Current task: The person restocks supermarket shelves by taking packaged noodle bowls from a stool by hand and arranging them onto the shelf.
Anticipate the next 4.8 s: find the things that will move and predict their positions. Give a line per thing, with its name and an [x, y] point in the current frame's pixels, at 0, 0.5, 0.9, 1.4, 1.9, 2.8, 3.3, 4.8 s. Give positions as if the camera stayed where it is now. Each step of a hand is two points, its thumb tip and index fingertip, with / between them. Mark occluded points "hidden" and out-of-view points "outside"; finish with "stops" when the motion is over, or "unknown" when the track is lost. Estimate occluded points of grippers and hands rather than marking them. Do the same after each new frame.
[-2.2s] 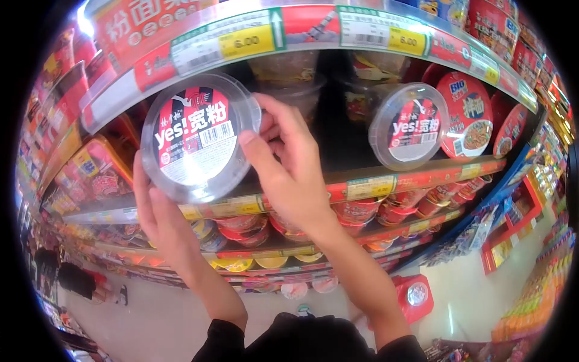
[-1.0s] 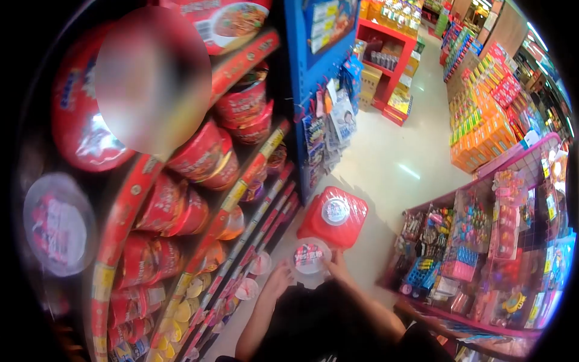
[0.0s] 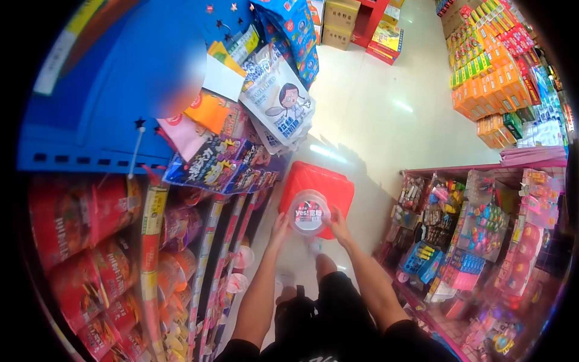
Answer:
clear yes! noodle bowl: [308, 215] [309, 203] [306, 190] stops
left hand: [286, 215]/[284, 212] [286, 201]/[293, 197] [285, 185]/[286, 183] [278, 257]/[267, 250] [244, 302]/[243, 293] unknown
right hand: [323, 217]/[332, 205] [322, 204]/[321, 197] [321, 190]/[319, 187] [324, 224]/[327, 221] [317, 273]/[321, 265] unknown

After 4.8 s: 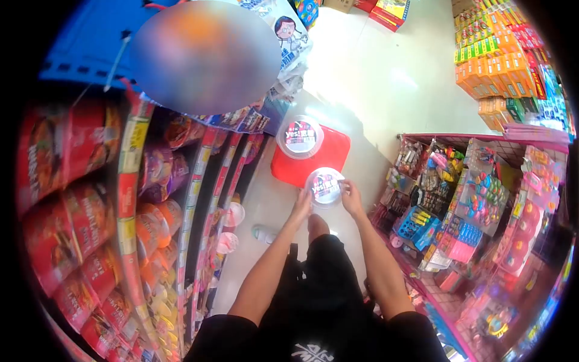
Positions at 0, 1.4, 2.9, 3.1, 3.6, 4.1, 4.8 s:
clear yes! noodle bowl: [326, 186] [332, 164] stops
clear yes! noodle bowl: hidden hidden hidden hidden hidden [231, 333] [233, 318]
left hand: [310, 191]/[308, 188] [233, 251]/[232, 245] unknown
right hand: [342, 190]/[340, 181] [318, 241]/[321, 232] unknown

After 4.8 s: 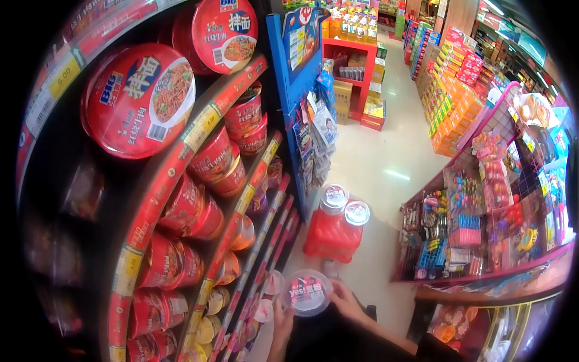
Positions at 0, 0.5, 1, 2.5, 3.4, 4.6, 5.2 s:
clear yes! noodle bowl: [307, 292] [304, 293] [305, 290] [316, 284] [306, 282] [299, 287] [301, 282]
left hand: [293, 306]/[284, 291] [290, 305]/[283, 293] [291, 303]/[283, 291] [300, 296]/[293, 284] [290, 295]/[282, 285] [281, 299]/[275, 289] [283, 293]/[277, 282]
right hand: [326, 293]/[327, 282] [321, 290]/[323, 280] [322, 287]/[324, 278] [331, 284]/[335, 277] [322, 279]/[325, 271] [316, 285]/[319, 276] [319, 281]/[322, 272]

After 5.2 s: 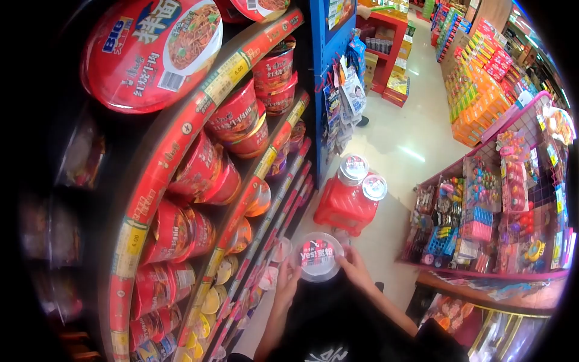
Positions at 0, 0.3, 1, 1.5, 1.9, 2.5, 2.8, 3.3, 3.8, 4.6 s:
clear yes! noodle bowl: [318, 256] [318, 257] [314, 260] [314, 261] [314, 260] [325, 256] [337, 252] [369, 223] [383, 188] [382, 183]
left hand: [297, 267]/[291, 254] [296, 268]/[291, 256] [292, 273]/[287, 261] [292, 273]/[288, 261] [294, 272]/[289, 260] [309, 267]/[300, 253] [323, 257]/[314, 245] [363, 220]/[349, 219] [380, 182]/[373, 186] [367, 192]/[364, 195]
right hand: [337, 258]/[340, 248] [334, 256]/[338, 246] [332, 260]/[336, 250] [332, 263]/[336, 252] [333, 262]/[339, 249] [343, 259]/[348, 249] [355, 256]/[360, 247] [383, 222]/[389, 218] [395, 183]/[397, 183] [383, 231]/[393, 230]

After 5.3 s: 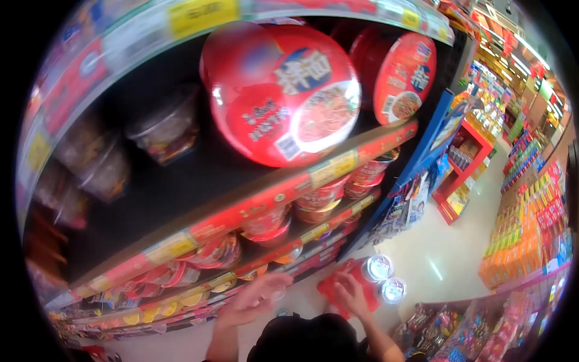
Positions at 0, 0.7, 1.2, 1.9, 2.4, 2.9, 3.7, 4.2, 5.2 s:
clear yes! noodle bowl: [166, 127] [162, 135] [148, 128] [141, 199] [374, 278] [364, 311] [364, 285] stops
left hand: [276, 304]/[285, 277] [130, 152]/[120, 143] [87, 133]/[122, 149] [87, 302]/[83, 200] [348, 324]/[325, 267] [347, 301]/[348, 296] [356, 279]/[345, 283] [354, 285]/[345, 287] [334, 299]/[317, 295]
right hand: [337, 283]/[338, 273] [150, 107]/[169, 83] [143, 137]/[162, 84] [169, 280]/[236, 129] [378, 318]/[426, 269] [368, 325]/[376, 318] [371, 296]/[369, 295] [399, 295]/[396, 290] [361, 299]/[353, 300]

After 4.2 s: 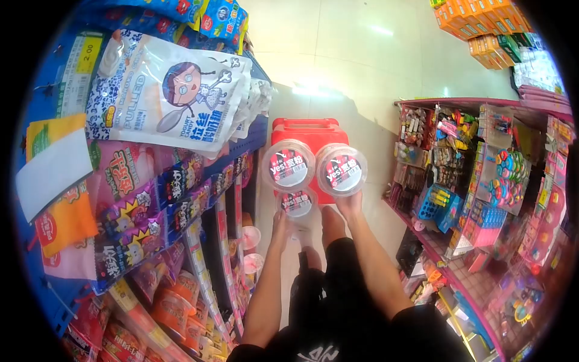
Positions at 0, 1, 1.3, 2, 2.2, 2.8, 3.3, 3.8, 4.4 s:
clear yes! noodle bowl: hidden hidden hidden hidden hidden hidden hidden [279, 358] [343, 233]
left hand: [284, 210]/[282, 209] [274, 266]/[262, 259] [245, 308]/[240, 290] unknown
right hand: [357, 175]/[346, 167] [305, 233]/[301, 233] [253, 290]/[249, 279] unknown

